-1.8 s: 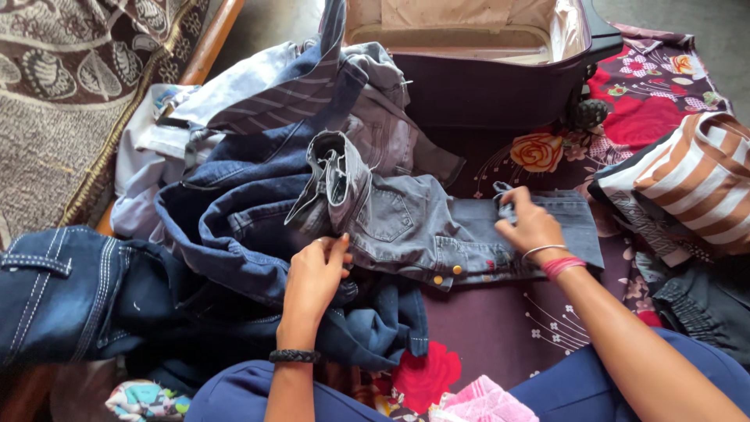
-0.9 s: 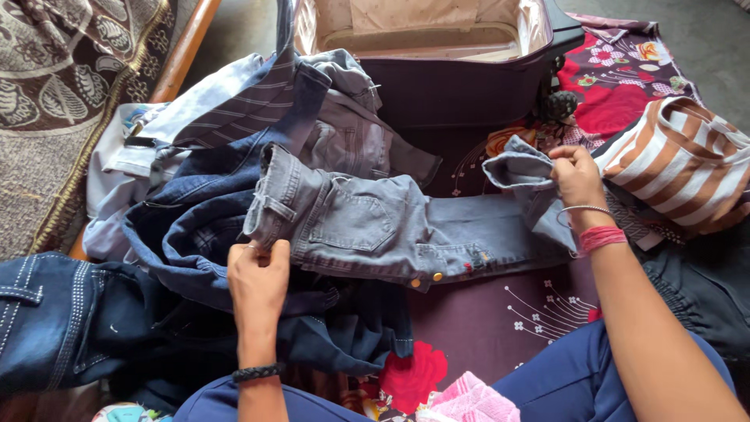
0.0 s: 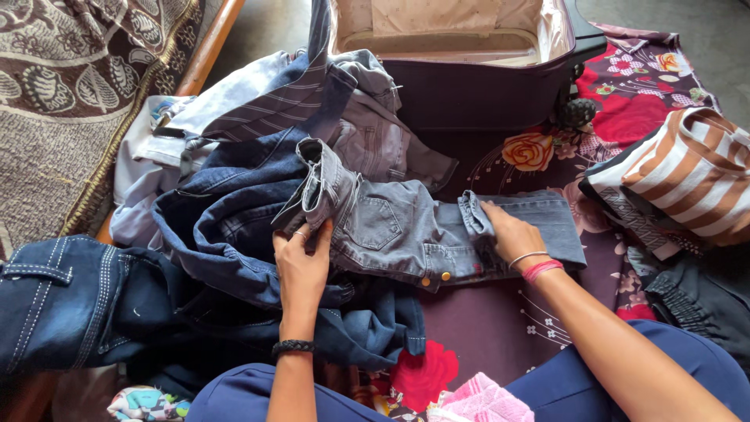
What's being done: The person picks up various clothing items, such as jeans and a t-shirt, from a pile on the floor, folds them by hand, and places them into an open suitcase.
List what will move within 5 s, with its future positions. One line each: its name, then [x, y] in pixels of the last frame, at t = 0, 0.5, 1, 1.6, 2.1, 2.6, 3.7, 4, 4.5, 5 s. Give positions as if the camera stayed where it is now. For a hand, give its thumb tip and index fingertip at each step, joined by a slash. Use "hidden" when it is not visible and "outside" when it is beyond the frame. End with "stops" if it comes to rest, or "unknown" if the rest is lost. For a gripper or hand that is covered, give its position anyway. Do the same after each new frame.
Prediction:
small grey jeans: [416, 232] [415, 231] [418, 229] [436, 217] [464, 227] [463, 219] [459, 219] [462, 220] [460, 216] [469, 220]
left hand: [331, 224]/[316, 219] [325, 222]/[313, 217] [360, 226]/[357, 218] [409, 248]/[414, 227] [431, 278]/[442, 269] [429, 266]/[459, 246] [431, 258]/[440, 237] [462, 289]/[478, 257] [462, 292]/[484, 266] [449, 288]/[460, 280]
right hand: [494, 233]/[484, 200] [446, 249]/[448, 214] [413, 265]/[420, 227] [527, 184]/[487, 184] [507, 189]/[471, 204] [516, 182]/[498, 185] [497, 198]/[480, 208] [510, 191]/[494, 200] [489, 219]/[490, 192] [504, 200]/[507, 203]

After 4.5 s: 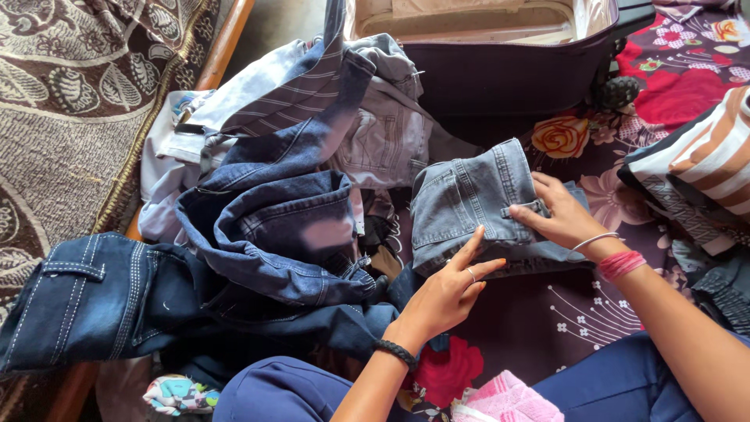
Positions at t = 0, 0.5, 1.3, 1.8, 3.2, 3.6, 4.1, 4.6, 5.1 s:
small grey jeans: [480, 209] [489, 212] [508, 202] [506, 218] [494, 225] [497, 227] [496, 230] [497, 229] [501, 204]
left hand: [481, 288]/[504, 261] [468, 283]/[480, 275] [462, 310]/[465, 265] [462, 310]/[459, 274] [470, 274]/[464, 244] [446, 261]/[433, 251] [451, 264]/[436, 262] [450, 267]/[440, 265] [416, 222]/[437, 222]
right hand: [512, 211]/[513, 183] [528, 191]/[531, 194] [560, 156]/[550, 162] [567, 185]/[581, 186] [522, 203]/[547, 174] [522, 202]/[549, 174] [519, 204]/[546, 177] [521, 204]/[559, 173] [576, 181]/[559, 188]

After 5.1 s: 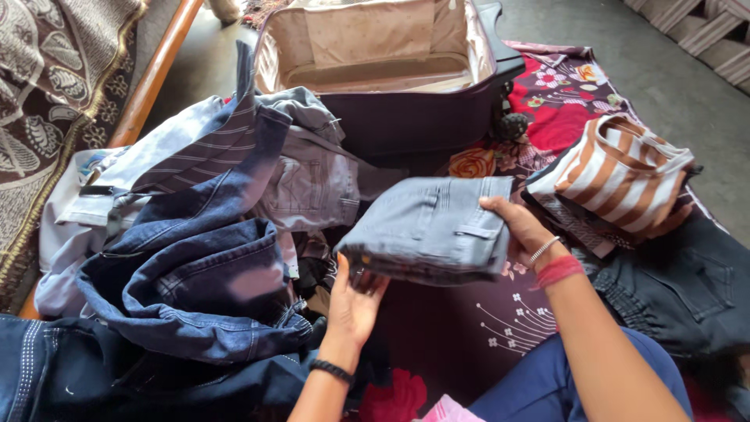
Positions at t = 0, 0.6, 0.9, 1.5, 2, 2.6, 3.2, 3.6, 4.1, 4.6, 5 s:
small grey jeans: [428, 227] [543, 219] [718, 258] [687, 276] [649, 295] stops
small blue jeans with printed text and faded patches: [193, 264] [193, 264] [193, 264] [193, 264] [193, 264] [193, 264] [193, 264] [227, 294] [263, 292] [285, 281] [356, 253]
left hand: [346, 257]/[368, 254] [517, 242]/[499, 207] [651, 267]/[663, 176] [606, 279]/[644, 248] [610, 265]/[622, 250] [368, 279]/[374, 256] [171, 279]/[156, 257] [108, 296]/[92, 279] [149, 280]/[136, 269] [170, 291]/[139, 283] [345, 304]/[338, 265]
right hand: [483, 203]/[473, 210] [690, 185]/[620, 181] outside [676, 259]/[732, 250] [622, 219]/[659, 193] [456, 233]/[468, 193] [269, 317]/[245, 269] [297, 305]/[297, 277] [451, 289]/[449, 272] [428, 278]/[425, 258] [420, 288]/[415, 263]

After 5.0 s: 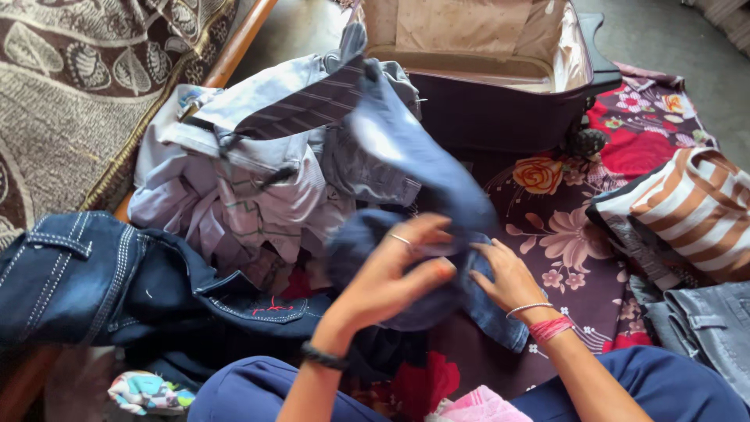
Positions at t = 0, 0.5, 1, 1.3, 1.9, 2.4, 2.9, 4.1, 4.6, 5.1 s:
small blue jeans with printed text and faded patches: [416, 229] [439, 245] [441, 248] [444, 251] [460, 233] [456, 249] [458, 248] [414, 229] [384, 235] [372, 232]
left hand: [429, 261]/[426, 225] [333, 224]/[335, 212] [377, 285]/[350, 267] [398, 299]/[359, 249] [432, 268]/[442, 256] [356, 308]/[364, 286] [390, 267]/[365, 239] [293, 200]/[275, 162] [261, 218]/[238, 151] [216, 206]/[219, 163]
right hand: [472, 274]/[471, 250] [500, 279]/[496, 263] [499, 285]/[504, 279] [495, 305]/[483, 322] [474, 269]/[456, 269] [544, 235]/[532, 230] [447, 277]/[445, 247] [410, 300]/[407, 304] [487, 232]/[431, 247] [480, 236]/[433, 255]

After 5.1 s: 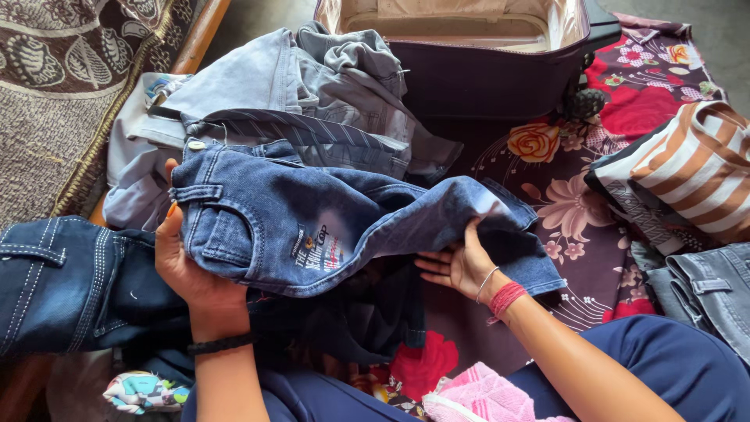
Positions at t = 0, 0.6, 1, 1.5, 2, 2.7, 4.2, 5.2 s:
small blue jeans with printed text and faded patches: [357, 223] [362, 226] [357, 227] [364, 222] [374, 223] [371, 232] [318, 252] [356, 228]
left hand: [173, 210]/[175, 163] [204, 219]/[206, 170] [202, 221]/[202, 165] [202, 220]/[200, 164] [230, 210]/[227, 167] [239, 208]/[231, 170] [141, 215]/[111, 187] [163, 210]/[138, 180]
right hand: [474, 218]/[427, 240] [450, 231]/[399, 256] [424, 253]/[379, 293] [450, 227]/[407, 239] [488, 211]/[460, 212] [452, 230]/[429, 240] [529, 205]/[519, 211] [530, 227]/[539, 215]

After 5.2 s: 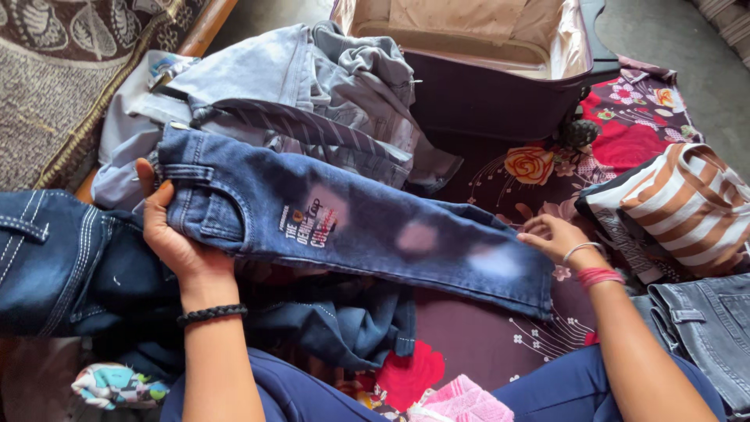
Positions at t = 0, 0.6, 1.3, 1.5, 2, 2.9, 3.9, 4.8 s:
small blue jeans with printed text and faded patches: [357, 225] [358, 206] [376, 242] [378, 248] [378, 247] [388, 221] [386, 217] [373, 220]
left hand: [167, 188]/[141, 154] [165, 194]/[135, 162] [200, 191]/[198, 213] [228, 216]/[177, 197] [277, 252]/[263, 175] [277, 224]/[245, 183] [240, 179]/[223, 185] [258, 185]/[236, 184]
right hand: [521, 239]/[530, 227] [539, 199]/[541, 184] [518, 228]/[517, 216] [487, 238]/[481, 214] [498, 230]/[495, 211] [524, 244]/[525, 224] [610, 212]/[601, 208] [402, 199]/[406, 163]

